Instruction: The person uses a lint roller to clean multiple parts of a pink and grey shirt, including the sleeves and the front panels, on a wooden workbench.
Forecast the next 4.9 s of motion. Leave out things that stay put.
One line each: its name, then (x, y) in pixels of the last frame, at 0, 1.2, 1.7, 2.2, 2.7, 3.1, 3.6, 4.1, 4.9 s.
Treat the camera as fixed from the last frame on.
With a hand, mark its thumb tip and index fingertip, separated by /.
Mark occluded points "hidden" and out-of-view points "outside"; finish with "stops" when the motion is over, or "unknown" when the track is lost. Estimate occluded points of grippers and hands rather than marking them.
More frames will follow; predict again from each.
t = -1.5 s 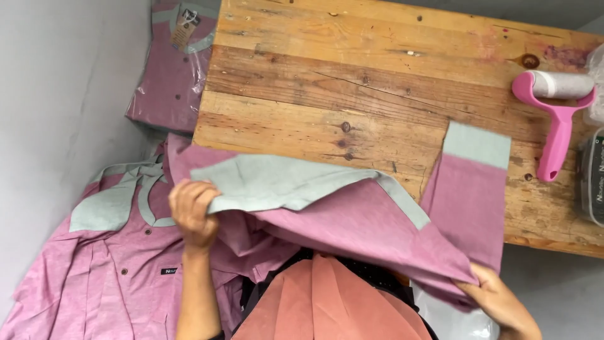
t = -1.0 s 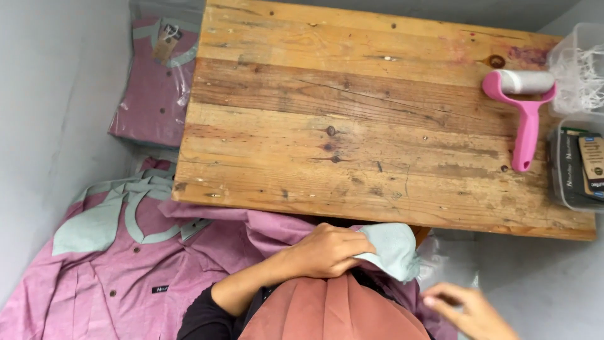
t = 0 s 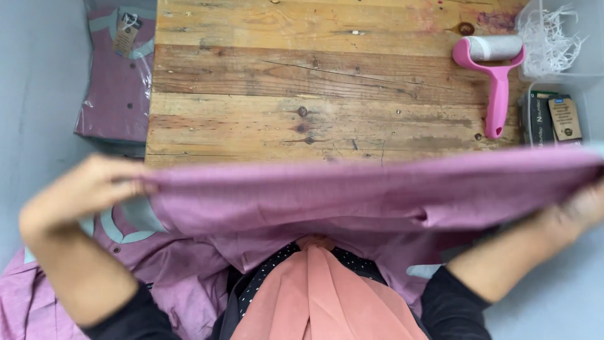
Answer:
pink and grey long-sleeved shirt: (359, 208) (367, 137) (334, 149) (356, 144) (338, 160) (356, 180) (350, 170) (354, 169) (356, 161)
pink lint roller: (495, 73) (180, 89) (417, 138) (200, 119) (417, 163) (285, 141) (360, 111) (311, 91) (482, 126)
left hand: (147, 190)/(163, 183) (129, 65)/(129, 74) (117, 64)/(121, 76) (115, 67)/(122, 75) (113, 66)/(120, 76) (122, 70)/(123, 78) (123, 67)/(122, 76) (130, 74)/(125, 83) (122, 72)/(121, 82)
right hand: (581, 147)/(595, 153) (202, 96)/(214, 94) (425, 144)/(433, 138) (222, 127)/(208, 114) (437, 178)/(422, 154) (305, 149)/(289, 138) (384, 125)/(362, 108) (322, 97)/(314, 87) (473, 141)/(490, 153)

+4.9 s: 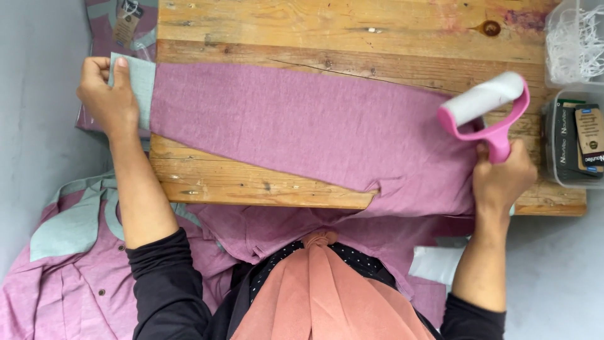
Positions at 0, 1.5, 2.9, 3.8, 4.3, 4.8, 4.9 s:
pink lint roller: (493, 127) (488, 109) (308, 61) (325, 101) (294, 92) (343, 123) (284, 108)
left hand: (117, 60)/(116, 71) (114, 70)/(112, 62) (119, 56)/(115, 69) (113, 60)/(114, 57) (114, 61)/(112, 62) (108, 57)/(110, 56) (107, 58)/(109, 57)
right hand: (482, 142)/(499, 156) (500, 111)/(506, 106) (308, 57)/(325, 77) (352, 112)/(327, 102) (311, 107)/(295, 90) (358, 137)/(342, 122) (302, 111)/(283, 107)

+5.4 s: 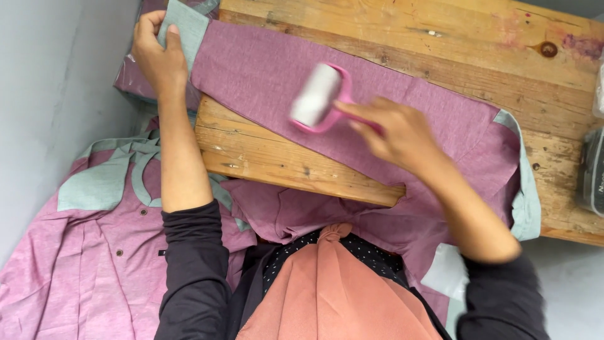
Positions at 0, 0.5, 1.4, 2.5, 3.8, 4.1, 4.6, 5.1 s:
pink and grey long-sleeved shirt: (373, 161) (379, 162) (387, 162) (386, 164) (378, 163) (369, 162) (377, 165) (391, 152)
pink lint roller: (338, 106) (370, 132) (490, 161) (505, 158) (340, 87) (290, 58) (461, 165) (245, 84)
left hand: (171, 31)/(167, 17) (170, 28)/(168, 17) (173, 34)/(170, 24) (170, 34)/(167, 22) (162, 34)/(158, 27) stops
right hand: (353, 123)/(336, 105) (387, 143)/(365, 130) (499, 184)/(492, 159) (515, 180)/(511, 153) (355, 92)/(336, 82) (301, 72)/(285, 56) (478, 185)/(466, 160) (253, 96)/(239, 75)

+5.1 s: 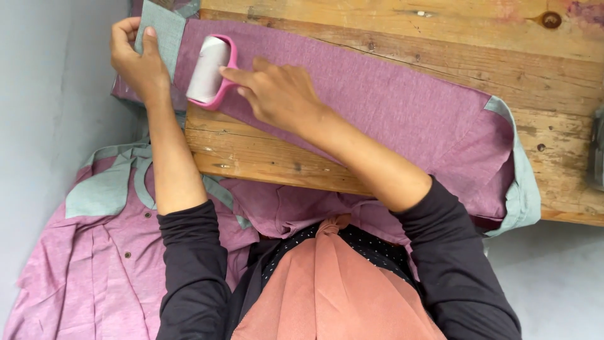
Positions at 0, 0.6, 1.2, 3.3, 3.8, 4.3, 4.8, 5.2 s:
pink and grey long-sleeved shirt: (387, 137) (371, 153) (372, 155) (226, 213) (328, 195) (370, 72) (393, 101) (389, 101)
pink lint roller: (229, 77) (450, 158) (458, 151) outside stops
left hand: (147, 33)/(142, 25) (147, 33)/(142, 26) (147, 36)/(141, 29) (44, 194)/(35, 187) (92, 114)/(93, 121) unknown
right hand: (237, 89)/(221, 69) (465, 181)/(446, 157) (473, 173)/(452, 154) (418, 203)/(411, 198) (573, 209)/(565, 212) outside (491, 221)/(508, 223) (491, 221)/(517, 214)

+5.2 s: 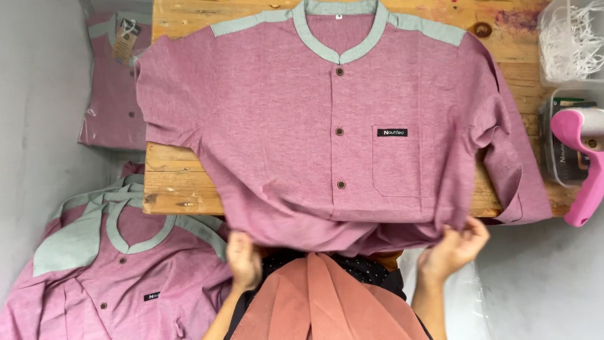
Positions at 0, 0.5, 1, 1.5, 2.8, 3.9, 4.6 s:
pink and grey long-sleeved shirt: (335, 127) (335, 139) (330, 130) (340, 131) (337, 132) (347, 131) (352, 132)
pink lint roller: (589, 156) (589, 156) (559, 116) (267, 77) (238, 92) (290, 111) (349, 144)
left hand: (246, 235)/(248, 241) (172, 235)/(166, 236) (183, 63)/(173, 48) (208, 24)/(203, 26) (210, 28)/(202, 34) (212, 27)/(203, 32) (217, 33)/(202, 36)
right hand: (448, 232)/(469, 224) (515, 228)/(556, 230) (573, 152)/(553, 169) (304, 92)/(294, 71) (300, 106)/(294, 99) (350, 130)/(340, 107) (408, 162)/(399, 135)

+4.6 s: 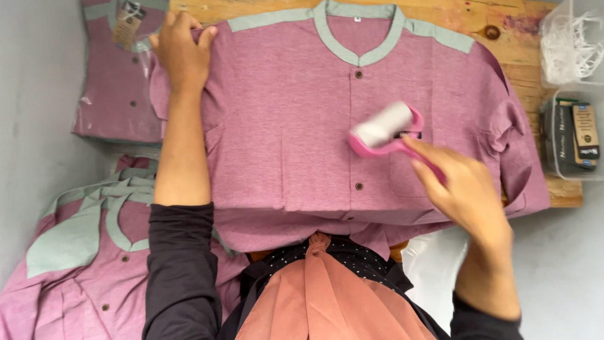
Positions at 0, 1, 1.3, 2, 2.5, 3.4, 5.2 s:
pink and grey long-sleeved shirt: (349, 132) (345, 132) (343, 133) (344, 134) (336, 136) (336, 143) hidden
pink lint roller: (396, 143) (467, 189) (442, 85) (479, 188) (441, 24) (465, 57) (349, 168)
left hand: (214, 29)/(200, 32) (211, 29)/(197, 33) (209, 30)/(194, 35) (206, 29)/(192, 34) (202, 35)/(189, 38) (196, 38)/(178, 45) unknown
right hand: (413, 160)/(403, 135) (477, 204)/(470, 183) (452, 100)/(447, 82) (494, 206)/(488, 185) (454, 39)/(452, 22) (470, 59)/(475, 50) (374, 182)/(362, 164)

